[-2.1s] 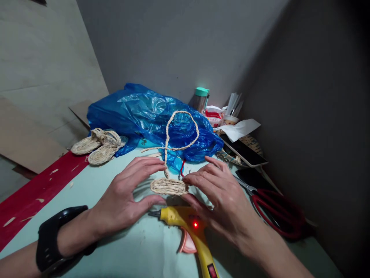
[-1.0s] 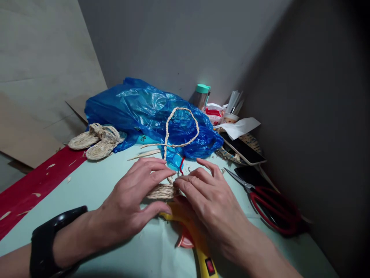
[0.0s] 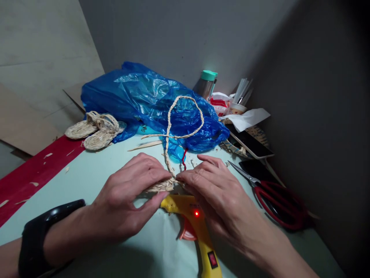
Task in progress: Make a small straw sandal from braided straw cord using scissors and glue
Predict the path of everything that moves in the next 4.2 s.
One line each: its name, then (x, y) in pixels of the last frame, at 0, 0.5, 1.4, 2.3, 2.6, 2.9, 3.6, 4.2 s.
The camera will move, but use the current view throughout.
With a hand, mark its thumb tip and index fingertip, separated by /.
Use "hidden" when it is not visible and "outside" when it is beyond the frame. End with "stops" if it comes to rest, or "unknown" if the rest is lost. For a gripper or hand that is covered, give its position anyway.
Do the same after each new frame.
coiled straw sandal sole with trailing braided cord: (162, 186) (152, 160) (247, 27) (235, 66) (244, 67) (242, 70) (234, 73) (227, 83)
left hand: (164, 188)/(177, 178) (157, 160)/(165, 152) (269, 20)/(268, 11) (255, 69)/(249, 62) (268, 70)/(253, 64) (265, 74)/(249, 67) (254, 76)/(239, 75) (237, 91)/(244, 83)
right hand: (193, 191)/(181, 192) (201, 168)/(189, 162) (327, 22)/(291, 41) (297, 44)/(292, 38) (299, 46)/(296, 39) (293, 49)/(292, 45) (267, 61)/(269, 58) (250, 75)/(251, 78)

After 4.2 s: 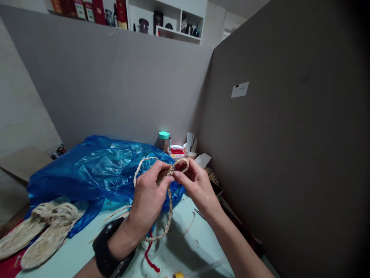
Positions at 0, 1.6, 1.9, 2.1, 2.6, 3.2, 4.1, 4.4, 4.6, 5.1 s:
coiled straw sandal sole with trailing braided cord: (165, 174) (168, 194) (168, 196) (167, 198) (166, 194) (165, 193) (168, 184) (169, 185) (169, 186) (177, 200)
right hand: (174, 171)/(177, 170) (178, 171)/(181, 167) (181, 169)/(177, 161) (183, 168)/(176, 160) (180, 186)/(175, 174) (177, 184)/(178, 176) (179, 183)/(173, 170) (181, 185)/(176, 180) (181, 189)/(175, 182) (189, 203)/(182, 199)

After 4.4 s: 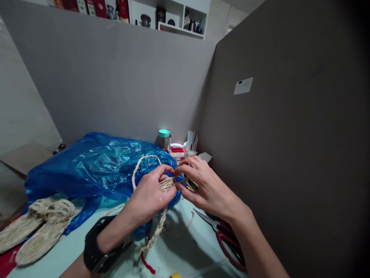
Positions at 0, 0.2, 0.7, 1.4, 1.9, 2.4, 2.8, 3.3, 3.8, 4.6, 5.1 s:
coiled straw sandal sole with trailing braided cord: (166, 184) (166, 185) (175, 199) (170, 193) (187, 174) (184, 178) (183, 178) (185, 176) (184, 181) (182, 182) (182, 179)
left hand: (177, 185)/(179, 176) (178, 188)/(176, 174) (186, 205)/(186, 190) (178, 179)/(178, 178) (187, 198)/(187, 197) (184, 187)/(186, 189) (185, 188)/(187, 189) (186, 186)/(186, 187) (186, 186)/(181, 168) (187, 187)/(180, 172) (177, 208)/(168, 168)
right hand: (178, 184)/(173, 178) (179, 188)/(172, 181) (186, 203)/(180, 198) (187, 200)/(183, 196) (200, 189)/(197, 183) (198, 190)/(193, 182) (194, 192)/(191, 183) (200, 189)/(191, 184) (199, 190)/(191, 182) (193, 194)/(190, 182) (194, 193)/(191, 182)

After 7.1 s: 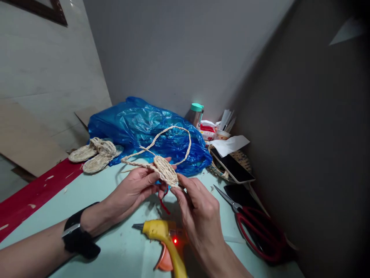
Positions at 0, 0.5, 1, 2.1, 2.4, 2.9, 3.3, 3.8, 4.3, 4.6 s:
coiled straw sandal sole with trailing braided cord: (166, 171) (153, 181) (144, 182) (136, 258) (138, 228) (145, 209) (149, 199) (149, 187) (147, 183) (150, 182)
left hand: (166, 173)/(170, 170) (152, 181)/(157, 173) (143, 183)/(152, 170) (129, 260)/(158, 256) (131, 230)/(158, 226) (143, 210)/(158, 210) (148, 197)/(159, 195) (148, 186)/(156, 181) (147, 185)/(155, 177) (149, 187)/(155, 174)
right hand: (177, 189)/(173, 175) (162, 202)/(160, 185) (158, 200)/(141, 199) (132, 196)/(122, 206) (157, 176)/(153, 186) (162, 196)/(156, 183) (169, 198)/(160, 181) (165, 196)/(161, 196) (153, 206)/(156, 185) (153, 205)/(159, 188)

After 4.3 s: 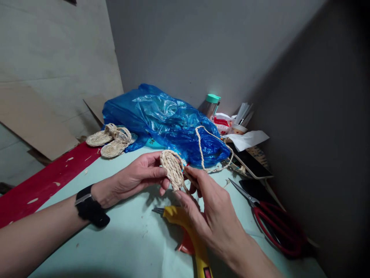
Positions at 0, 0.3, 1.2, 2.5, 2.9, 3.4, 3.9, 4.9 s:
coiled straw sandal sole with trailing braided cord: (172, 169) (174, 169) (176, 170) (163, 158) (164, 159) (155, 163) (157, 166) (203, 154)
left hand: (172, 171)/(179, 164) (174, 173)/(179, 162) (176, 175)/(179, 153) (172, 163)/(169, 148) (173, 165)/(171, 150) (156, 169)/(164, 159) (157, 174)/(168, 160) (203, 150)/(219, 134)
right hand: (179, 192)/(181, 172) (178, 191)/(182, 175) (185, 186)/(182, 172) (207, 163)/(205, 161) (200, 166)/(202, 163) (185, 179)/(185, 172) (191, 175)/(187, 177) (207, 165)/(204, 166)

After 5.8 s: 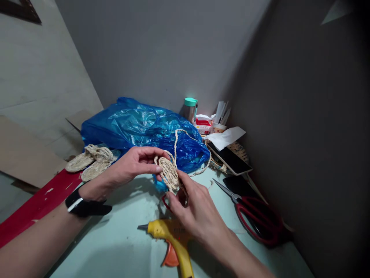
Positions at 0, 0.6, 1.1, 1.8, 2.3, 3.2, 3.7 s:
coiled straw sandal sole with trailing braided cord: (169, 174) (165, 175) (172, 170) (170, 173) (160, 163) (168, 171) (168, 172)
left hand: (165, 170)/(171, 159) (160, 171)/(168, 162) (170, 170)/(175, 155) (172, 174)/(173, 160) (163, 162)/(163, 149) (169, 170)/(170, 158) (170, 171)/(170, 158)
right hand: (170, 194)/(166, 175) (169, 194)/(162, 179) (174, 186)/(170, 174) (172, 190)/(171, 172) (165, 191)/(163, 177) (173, 189)/(171, 187) (177, 189)/(175, 190)

